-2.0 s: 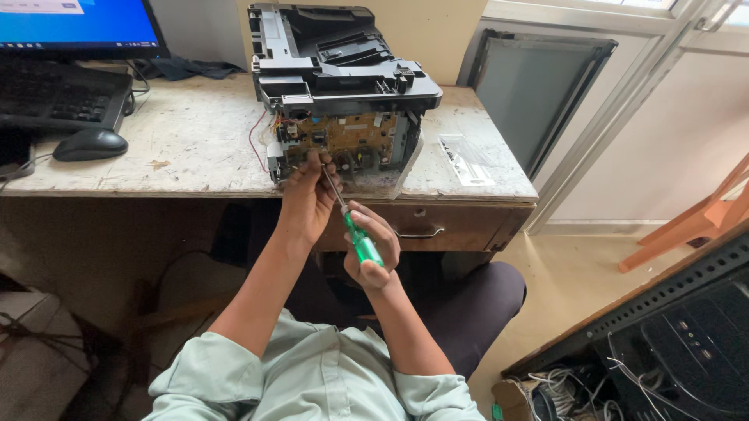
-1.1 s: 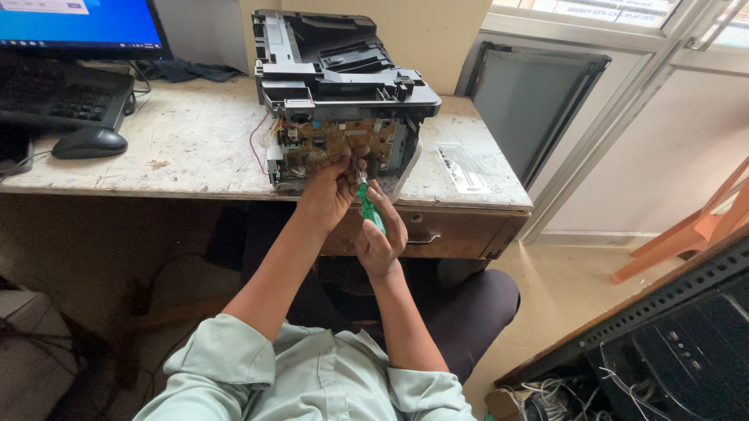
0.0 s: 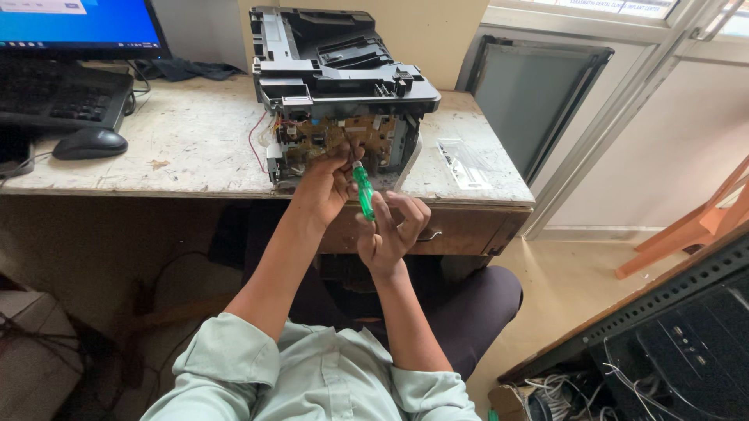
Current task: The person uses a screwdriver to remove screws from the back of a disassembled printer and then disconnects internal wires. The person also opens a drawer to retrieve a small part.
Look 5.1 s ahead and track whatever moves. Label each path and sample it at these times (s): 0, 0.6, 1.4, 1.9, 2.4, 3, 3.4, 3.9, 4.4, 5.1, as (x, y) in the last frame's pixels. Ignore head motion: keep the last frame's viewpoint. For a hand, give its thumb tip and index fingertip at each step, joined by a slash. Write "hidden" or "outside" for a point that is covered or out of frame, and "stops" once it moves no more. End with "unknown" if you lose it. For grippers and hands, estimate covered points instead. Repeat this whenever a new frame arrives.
green-handled screwdriver: (362, 182) (360, 183) (367, 178) (370, 178) (360, 177) (368, 176) (365, 175) (364, 176) (371, 170) (361, 176)
left hand: (345, 152)/(352, 145) (346, 148)/(354, 145) (345, 146)/(355, 149) (352, 151)/(356, 149) (343, 148)/(354, 146) (351, 136)/(355, 153) (346, 141)/(353, 152) (348, 137)/(355, 160) (353, 146)/(355, 145) (347, 140)/(354, 156)
right hand: (367, 215)/(373, 196) (361, 211)/(371, 193) (376, 206)/(384, 187) (378, 208)/(398, 182) (370, 203)/(384, 189) (383, 204)/(384, 191) (370, 204)/(385, 184) (379, 211)/(376, 193) (377, 199)/(395, 178) (366, 203)/(367, 191)

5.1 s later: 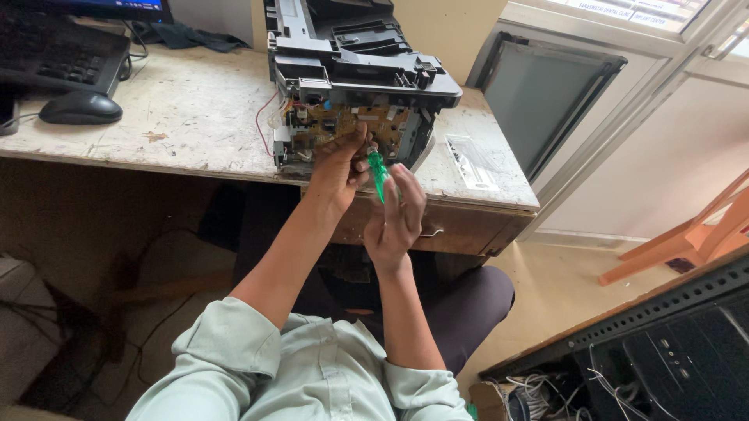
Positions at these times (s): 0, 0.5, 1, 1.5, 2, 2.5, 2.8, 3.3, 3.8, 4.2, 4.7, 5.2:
green-handled screwdriver: (377, 166) (371, 161) (379, 170) (375, 165) (409, 170) (489, 157) (439, 153) stops
disassembled black printer: (356, 84) (356, 84) (356, 84) (356, 84) (349, 75) (338, 92) (343, 91) (340, 92) (348, 92) stops
white wire bundle with connector: (287, 111) (287, 111) (287, 111) (287, 111) (287, 111) (287, 111) (287, 111) (287, 111) (300, 142) (326, 133) (338, 124) (333, 138)
left hand: (358, 126)/(364, 144) (356, 122)/(361, 143) (315, 182)/(313, 186) (259, 108)/(270, 93) (285, 123)/(283, 112) (269, 130)/(290, 139) (300, 169)/(295, 147) (237, 84)/(263, 99) (248, 80)/(270, 105) stops
right hand: (376, 194)/(379, 182) (382, 197)/(379, 182) (392, 197)/(385, 176) (382, 187)/(378, 174) (416, 194)/(440, 179) (495, 165)/(507, 158) (443, 169)/(437, 160) (346, 149)/(355, 148) (281, 135)/(313, 134) (334, 115)/(334, 108) (339, 108)/(345, 101) (323, 111)/(344, 103)

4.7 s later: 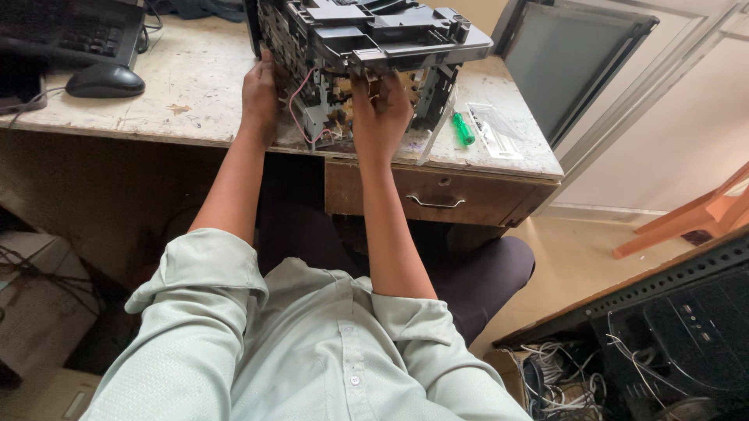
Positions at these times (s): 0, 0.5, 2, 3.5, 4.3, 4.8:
left hand: (265, 52)/(283, 74) (265, 52)/(283, 76) (273, 51)/(280, 76) (333, 86)/(328, 67) (324, 85)/(328, 76) (314, 84)/(329, 74)
right hand: (358, 77)/(364, 70) (343, 79)/(364, 71) (352, 92)/(362, 74) (352, 95)/(339, 88) (362, 87)/(366, 77) (343, 95)/(353, 81)

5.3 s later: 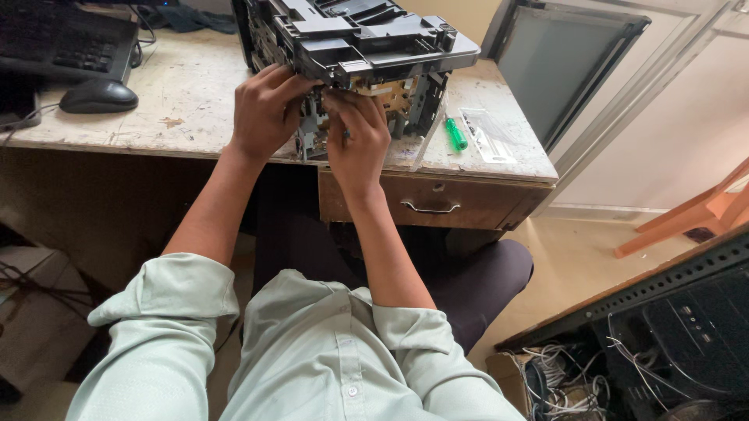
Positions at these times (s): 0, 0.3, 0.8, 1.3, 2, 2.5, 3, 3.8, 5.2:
white wire bundle with connector: (343, 92) (356, 89) (372, 88) (371, 88) (355, 97) (359, 92) (351, 93) (369, 93) (357, 90)
left hand: (298, 84)/(318, 76) (304, 86)/(325, 78) (306, 95)/(319, 81) (312, 95)/(327, 78) (309, 98)/(320, 76) (306, 101)/(318, 77) (303, 105)/(321, 72) (307, 103)/(320, 82) (300, 105)/(320, 70)
right hand: (337, 105)/(326, 96) (356, 93)/(359, 89) (366, 78)/(377, 80) (344, 92)/(383, 69) (344, 106)/(369, 99) (335, 96)/(388, 75) (344, 94)/(377, 65) (372, 103)/(381, 81) (344, 102)/(364, 105)

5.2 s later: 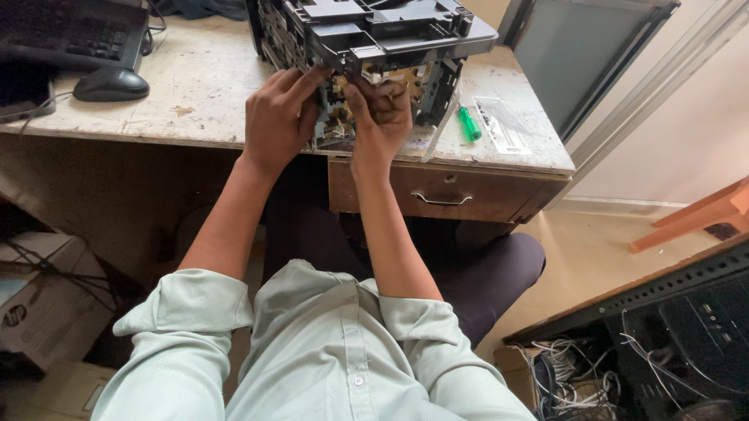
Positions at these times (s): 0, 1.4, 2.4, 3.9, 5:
white wire bundle with connector: (367, 78) (358, 79) (355, 90) (348, 82) (341, 79)
left hand: (308, 94)/(330, 57) (307, 96)/(327, 56) (291, 64)/(288, 61) (266, 51)/(276, 66) (268, 56)/(277, 66)
right hand: (354, 90)/(374, 94) (360, 88)/(370, 80) (346, 84)/(354, 77) (340, 82)/(344, 78) (336, 84)/(333, 104)

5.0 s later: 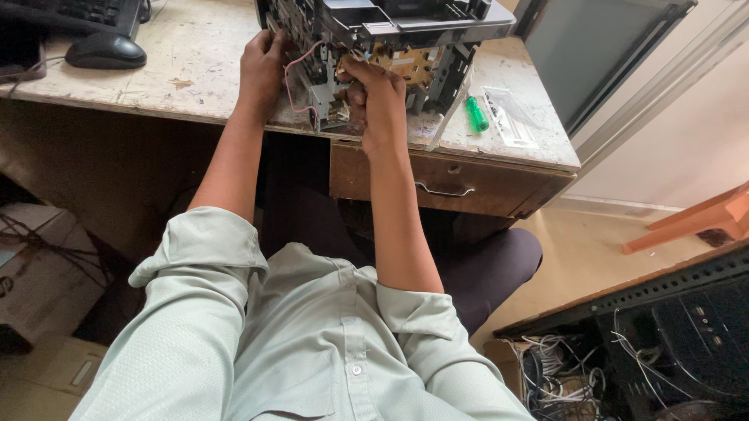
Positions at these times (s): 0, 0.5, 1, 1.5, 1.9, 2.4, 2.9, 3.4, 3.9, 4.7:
disassembled black printer: (377, 40) (379, 37) (379, 35) (376, 27) (375, 16) (377, 19) (378, 25) stops
white wire bundle with connector: (357, 58) (362, 64) (361, 64) (368, 56) (365, 60) (364, 59) (371, 56) stops
right hand: (352, 63)/(347, 84) (344, 70)/(356, 57) (369, 71)/(366, 57) (356, 50)/(355, 51) (345, 66)/(348, 56) (348, 71)/(361, 53) (344, 68)/(363, 51) (338, 68)/(354, 48) (361, 66)/(373, 58) (368, 58)/(379, 40)

